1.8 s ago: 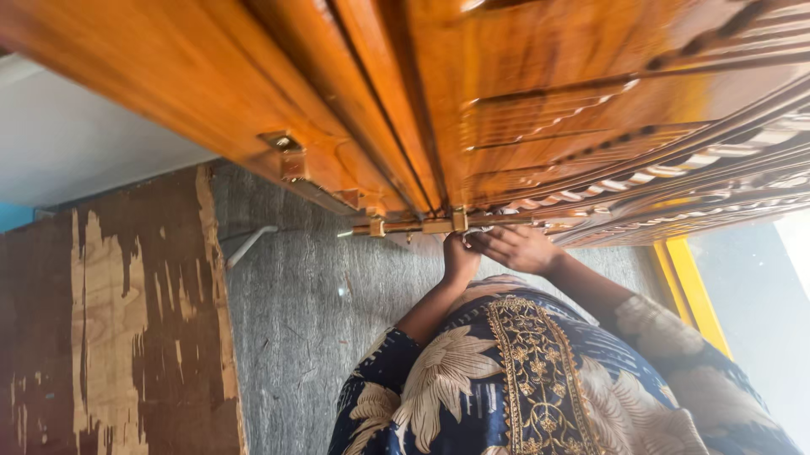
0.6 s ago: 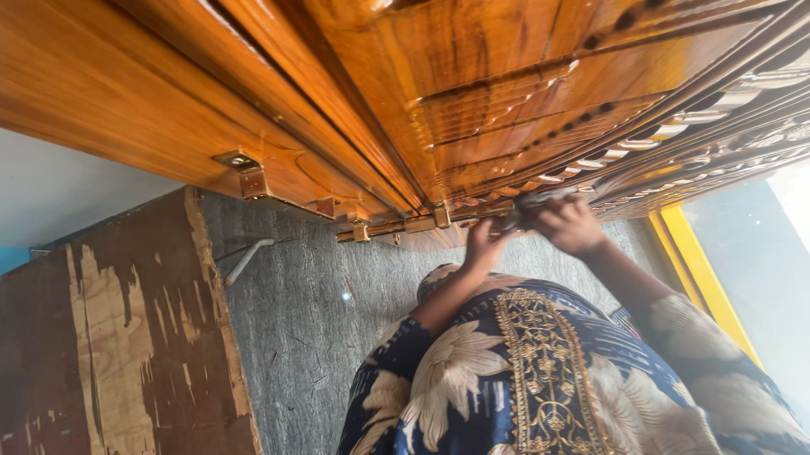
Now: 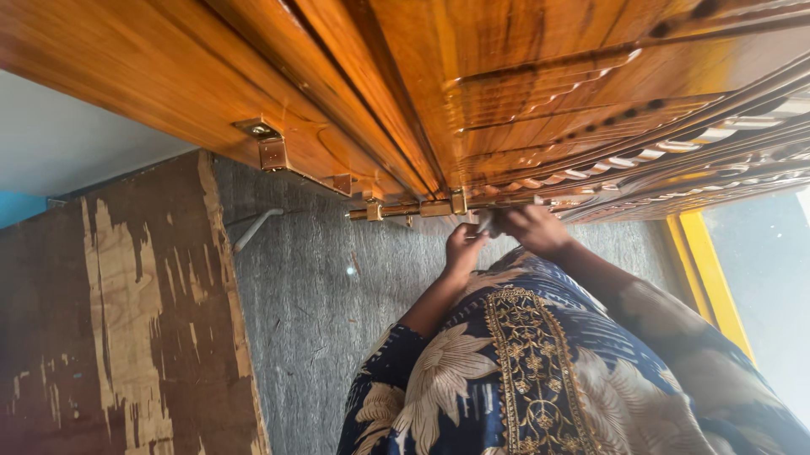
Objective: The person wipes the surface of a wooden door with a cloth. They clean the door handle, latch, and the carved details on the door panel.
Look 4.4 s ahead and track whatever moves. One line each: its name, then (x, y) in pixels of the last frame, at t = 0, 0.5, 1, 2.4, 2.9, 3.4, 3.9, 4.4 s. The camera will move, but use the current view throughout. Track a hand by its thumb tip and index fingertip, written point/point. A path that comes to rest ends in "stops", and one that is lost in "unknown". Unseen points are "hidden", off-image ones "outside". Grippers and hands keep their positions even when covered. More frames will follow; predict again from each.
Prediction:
grey cloth: (497, 219) (556, 207) (534, 213) (453, 227) (483, 203) (487, 206) (464, 205) (463, 207)
left hand: (488, 233)/(483, 230) (537, 231)/(533, 224) (508, 232)/(504, 227) (442, 247)/(438, 243) (455, 230)/(454, 226) (457, 232)/(457, 224) (441, 214)/(437, 216) (448, 234)/(435, 222)
right hand: (511, 231)/(499, 220) (566, 222)/(555, 210) (549, 220)/(534, 211) (468, 230)/(456, 220) (504, 205)/(501, 198) (505, 214)/(500, 206) (468, 225)/(466, 212) (459, 231)/(462, 219)

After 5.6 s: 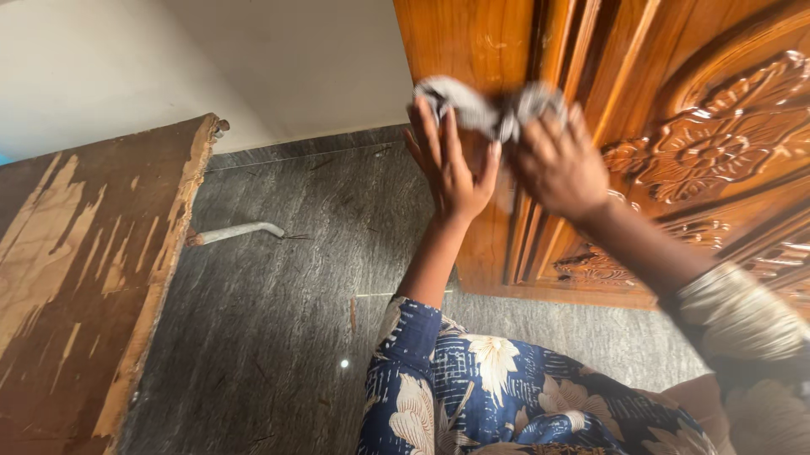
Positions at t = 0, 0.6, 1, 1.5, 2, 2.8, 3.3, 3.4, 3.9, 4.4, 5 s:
grey cloth: (494, 111) (521, 164) (544, 194) (538, 231) (576, 204) (666, 168) (665, 183) (668, 160) (718, 197) (719, 203) (620, 272)
left hand: (494, 146)/(446, 106) (447, 161)/(446, 160) (432, 210)/(428, 203) (431, 235)/(422, 224) (399, 246)/(417, 217) (594, 271)/(602, 238) (638, 280)/(605, 207) (634, 265)/(603, 201) (685, 297)/(664, 233) (689, 293)/(667, 225) (612, 327)/(598, 275)
right hand: (509, 170)/(510, 140) (531, 216)/(534, 177) (534, 235)/(554, 201) (534, 260)/(552, 236) (549, 244)/(569, 214) (615, 211)/(649, 175) (627, 217)/(673, 178) (625, 199)/(662, 159) (663, 220)/(715, 187) (662, 217)/(717, 187) (589, 277)/(607, 254)

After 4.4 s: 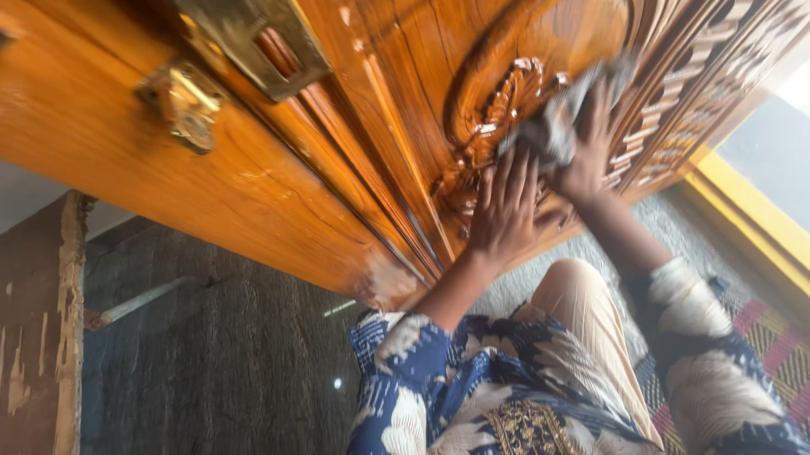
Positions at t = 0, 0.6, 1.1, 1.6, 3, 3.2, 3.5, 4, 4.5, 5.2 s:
grey cloth: (566, 116) (525, 205) (500, 226) (456, 232) (467, 220) (467, 210) (476, 216) (475, 217) (460, 230) (422, 227)
left hand: (566, 214)/(533, 153) (531, 261)/(505, 215) (491, 264)/(495, 246) (428, 259)/(435, 248) (484, 271)/(452, 242) (481, 271)/(451, 239) (497, 279)/(465, 240) (502, 281)/(469, 240) (500, 280)/(467, 245) (469, 281)/(429, 243)
right hand: (528, 146)/(555, 104) (502, 218)/(510, 192) (469, 260)/(471, 229) (443, 263)/(444, 232) (456, 247)/(451, 221) (458, 241)/(455, 216) (463, 242)/(466, 216) (475, 236)/(479, 212) (463, 246)/(464, 216) (430, 233)/(436, 195)

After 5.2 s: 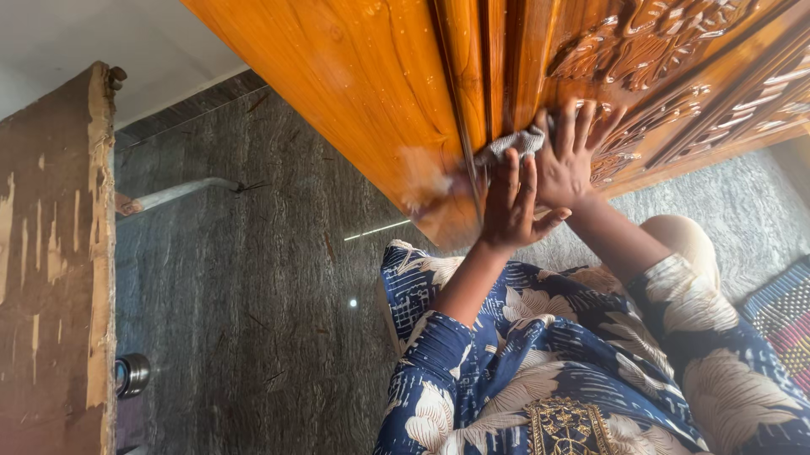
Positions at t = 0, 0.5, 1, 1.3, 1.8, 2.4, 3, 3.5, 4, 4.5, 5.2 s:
grey cloth: (516, 145) (527, 179) (545, 15) (535, 132) (524, 114) (551, 61) (522, 209) (518, 221) (535, 200) (521, 226) (508, 233)
left hand: (563, 215)/(527, 162) (578, 236)/(546, 187) (500, 97)/(489, 67) (515, 184)/(498, 154) (497, 177)/(470, 146) (517, 159)/(474, 115) (533, 248)/(494, 219) (514, 246)/(482, 233) (526, 252)/(488, 222) (519, 250)/(508, 239) (504, 255)/(496, 245)
right hand: (519, 157)/(541, 108) (539, 191)/(555, 178) (521, 73)/(513, 35) (510, 170)/(504, 142) (486, 167)/(481, 130) (508, 133)/(513, 81) (500, 237)/(490, 211) (500, 250)/(484, 229) (499, 229)/(492, 206) (517, 246)/(496, 229) (505, 251)/(488, 240)

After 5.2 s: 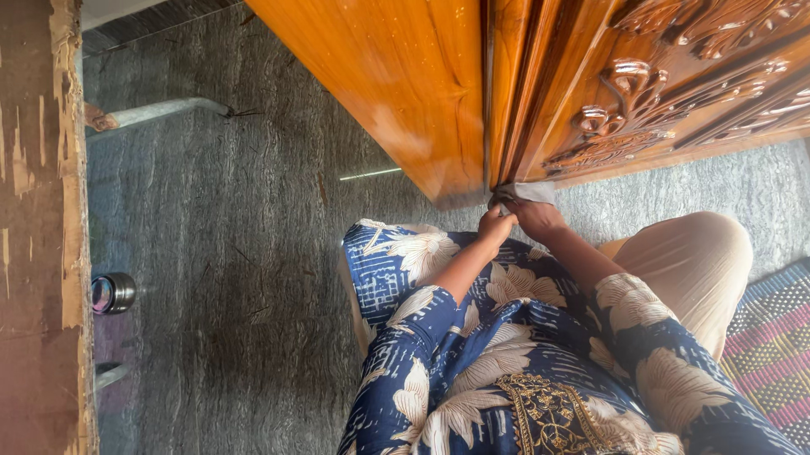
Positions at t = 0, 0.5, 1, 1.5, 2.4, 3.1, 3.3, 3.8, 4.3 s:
grey cloth: (524, 193) (526, 188) (520, 178) (507, 158) (491, 192) (565, 189) (555, 194) (530, 187) (532, 185)
left hand: (515, 218)/(508, 205) (520, 216)/(504, 198) (531, 217)/(505, 185) (514, 202)/(482, 163) (519, 228)/(487, 195) (557, 232)/(546, 201) (548, 231)/(541, 209) (533, 225)/(526, 206) (534, 225)/(526, 208)
right hand: (517, 214)/(500, 199) (514, 213)/(504, 196) (514, 206)/(504, 182) (502, 194)/(493, 169) (502, 224)/(494, 198) (566, 206)/(567, 175) (551, 214)/(558, 187) (529, 204)/(532, 182) (533, 200)/(534, 187)

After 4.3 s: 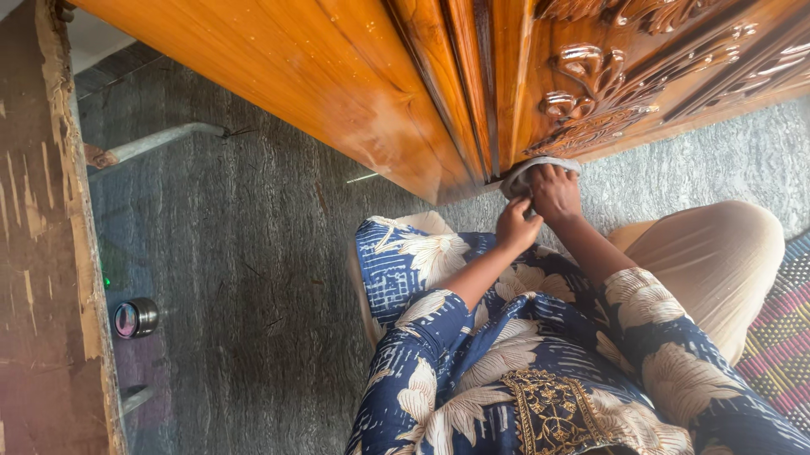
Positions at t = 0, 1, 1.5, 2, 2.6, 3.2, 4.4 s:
grey cloth: (534, 173) (531, 176) (525, 195) (545, 166) (613, 164) (622, 143) (666, 140)
left hand: (538, 215)/(529, 197) (534, 218)/(528, 197) (542, 226)/(534, 208) (542, 207)/(524, 177) (591, 184)/(580, 174) (602, 163)/(589, 161) (612, 180)/(610, 165)
right hand: (536, 189)/(535, 175) (532, 180)/(537, 170) (532, 178)/(536, 179) (541, 173)/(544, 163) (641, 156)/(649, 146) (616, 151)/(636, 137) (667, 119)/(684, 116)

